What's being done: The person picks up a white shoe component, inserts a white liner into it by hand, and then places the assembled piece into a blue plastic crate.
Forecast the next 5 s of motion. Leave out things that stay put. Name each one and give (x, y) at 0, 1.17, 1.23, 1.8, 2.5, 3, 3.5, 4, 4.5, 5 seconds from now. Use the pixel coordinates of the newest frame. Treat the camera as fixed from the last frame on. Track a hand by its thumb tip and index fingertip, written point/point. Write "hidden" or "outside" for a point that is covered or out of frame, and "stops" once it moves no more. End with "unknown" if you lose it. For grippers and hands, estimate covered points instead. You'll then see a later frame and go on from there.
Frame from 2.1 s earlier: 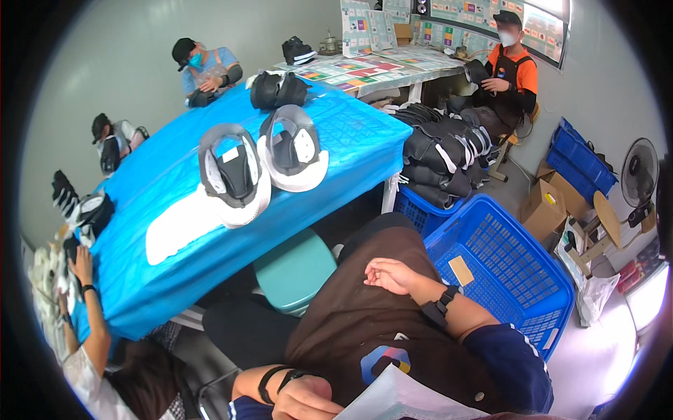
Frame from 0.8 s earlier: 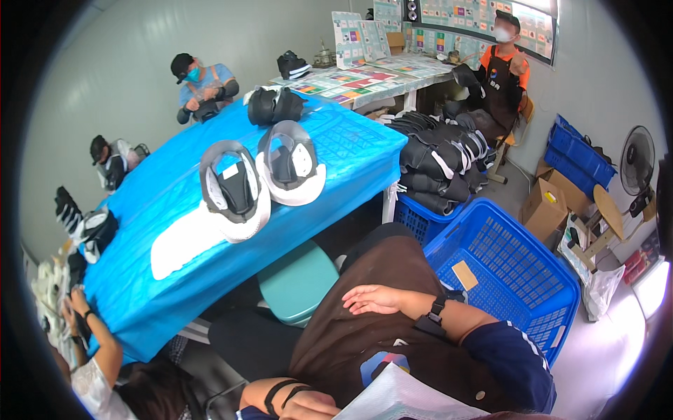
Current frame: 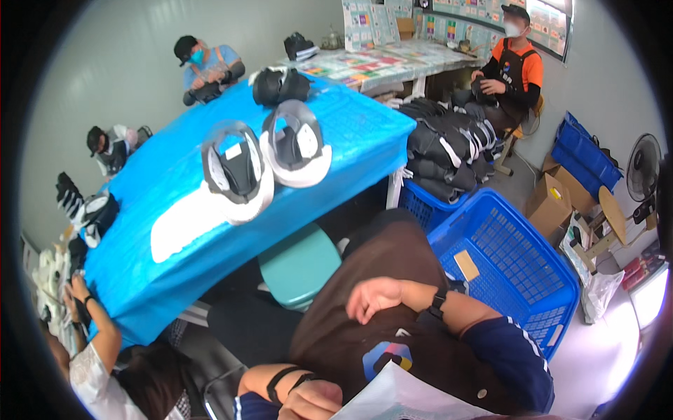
right hand: (364, 290)/(354, 291) (384, 339)/(342, 319) (432, 351)/(379, 362) (380, 247)/(384, 212) (443, 224)/(397, 291) (411, 221)/(374, 228) (380, 247)/(361, 247) stops

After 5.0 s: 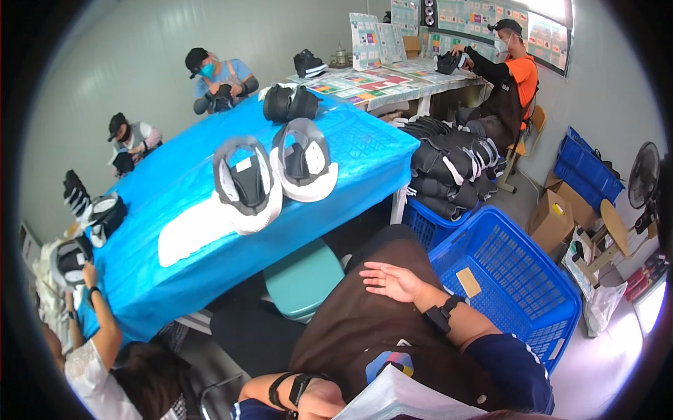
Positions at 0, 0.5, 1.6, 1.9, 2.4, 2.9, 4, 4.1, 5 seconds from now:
black and white shoe upper: (304, 161) (304, 161) (304, 161) (307, 159) (341, 143) (333, 232) (375, 278) stops
left hand: outside outside (295, 202)/(294, 202) (307, 181)/(305, 182) (337, 192)/(346, 189) (339, 309)/(338, 280) (351, 330)/(347, 296) (351, 330)/(346, 296) (330, 321)/(339, 293)
right hand: (383, 266)/(365, 263) (384, 267)/(366, 264) (381, 267)/(364, 266) (382, 270)/(364, 268) (379, 280)/(361, 276) (398, 300)/(383, 248) (398, 258)/(395, 239) (399, 257)/(395, 238) (409, 251)/(401, 242)

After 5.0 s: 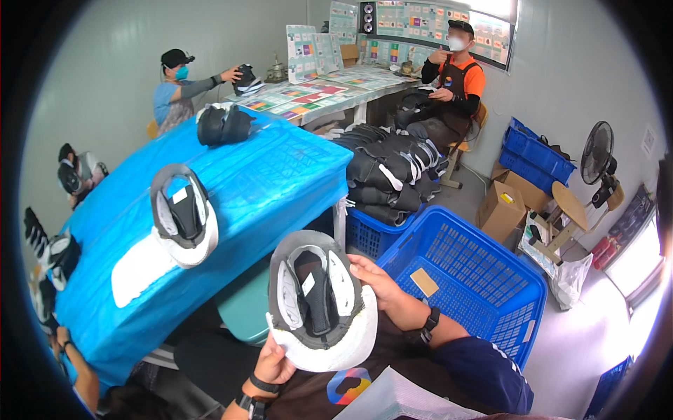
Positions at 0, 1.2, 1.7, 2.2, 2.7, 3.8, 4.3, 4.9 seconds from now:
black and white shoe upper: (319, 300) (336, 315) (338, 315) (339, 314) (339, 313) (340, 315) (342, 319) (355, 328)
left hand: (281, 346)/(287, 316) (304, 353)/(304, 333) (302, 351)/(301, 328) (300, 351)/(296, 324) (281, 304)/(284, 291) (305, 289)/(303, 272) (306, 299)/(320, 295) (312, 331)/(315, 297)
right hand: (350, 265)/(341, 256) (361, 286)/(357, 261) (356, 271)/(351, 256) (359, 266)/(352, 250) (363, 271)/(357, 247) (356, 280)/(354, 249) (356, 278)/(344, 268) (367, 289)/(350, 279)

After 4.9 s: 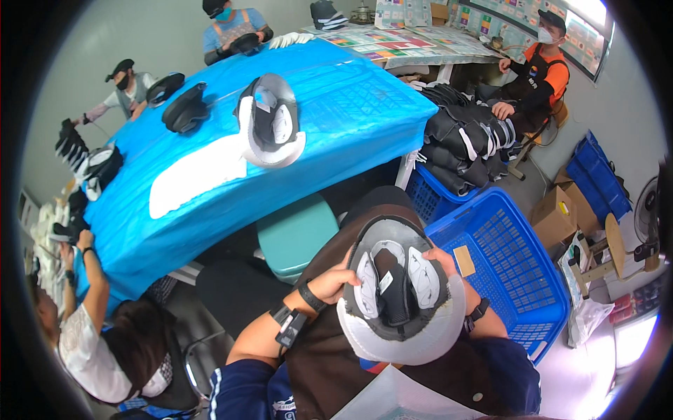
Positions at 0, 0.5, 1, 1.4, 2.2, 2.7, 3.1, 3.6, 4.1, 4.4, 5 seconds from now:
black and white shoe upper: (397, 289) (393, 285) (385, 287) (367, 273) (370, 277) (381, 270) (381, 270) (381, 278) (387, 284) stops
left hand: (356, 281)/(367, 246) (359, 269)/(367, 240) (351, 273)/(355, 232) (346, 272)/(352, 234) (347, 264)/(348, 227) (302, 220)/(322, 247) (292, 230)/(312, 223) (324, 247)/(331, 259) (332, 269)/(354, 265) (333, 276)/(352, 270) (190, 235)/(179, 196)
right hand: (424, 252)/(408, 237) (427, 255)/(416, 214) (459, 321)/(447, 302) (378, 369)/(373, 330) (437, 277)/(462, 255) (488, 190)/(459, 216) (491, 197)/(474, 181) (466, 198)/(450, 182) (459, 210)/(451, 184) (537, 175)/(563, 137) (517, 254)/(433, 211)

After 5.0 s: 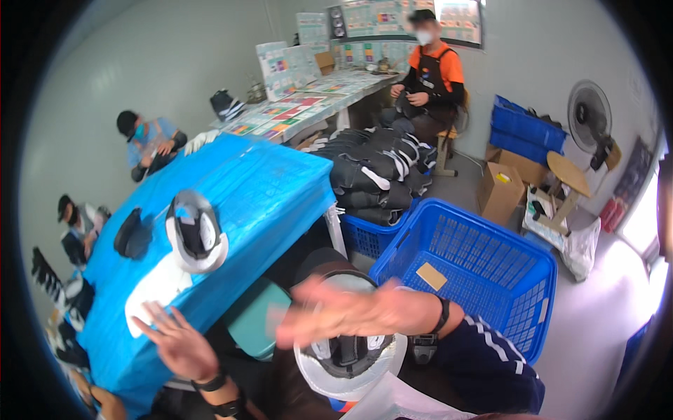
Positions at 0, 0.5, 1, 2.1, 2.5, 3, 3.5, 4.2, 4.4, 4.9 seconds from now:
white liner sheet: (156, 289) (156, 289) (156, 289) (156, 289) (156, 289) (156, 289) (156, 289) (154, 292) (168, 275) (264, 294)
left hand: (157, 341)/(142, 315) (230, 385)/(235, 368) (258, 352)/(259, 330) (278, 336)/(282, 333) (286, 337)/(288, 340) (289, 339)/(291, 340) (243, 331)/(242, 324) (185, 277)/(164, 266) (176, 272)/(159, 261) (253, 340)/(258, 332)
right hand: (367, 283)/(282, 278) (391, 273)/(366, 336) (388, 249)/(379, 210) outside outside outside outside (355, 324)/(338, 326) (347, 316)/(329, 319) (329, 314)/(297, 281)

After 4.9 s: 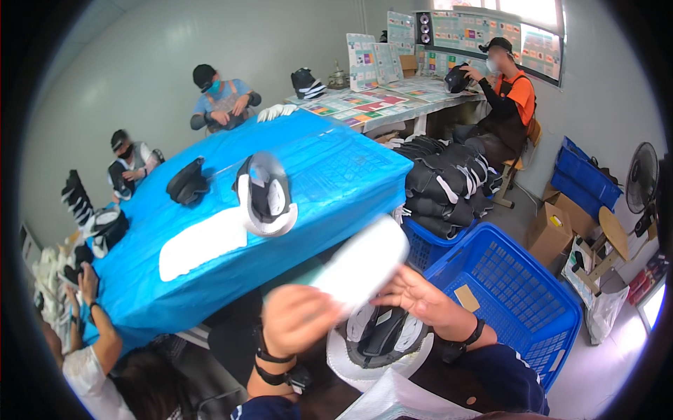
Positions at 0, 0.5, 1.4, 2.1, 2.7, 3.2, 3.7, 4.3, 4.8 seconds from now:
white liner sheet: (360, 267) (368, 324) (347, 298) (342, 300) (344, 303) (343, 303) (351, 299) (373, 260) (406, 236)
left hand: (315, 312)/(327, 305) (348, 405)/(353, 300) (337, 317)/(342, 288) (348, 313)/(330, 301) (341, 313)/(331, 303) (338, 312)/(332, 305) (365, 318)/(337, 280) (352, 298)/(337, 260) outside
right hand: (405, 301)/(379, 264) (388, 299)/(388, 283) (360, 317)/(352, 289) (362, 313)/(357, 294) (363, 316)/(358, 302) (363, 314)/(359, 303) (372, 312)/(373, 286) (410, 267)/(406, 273) (447, 243)/(436, 252)

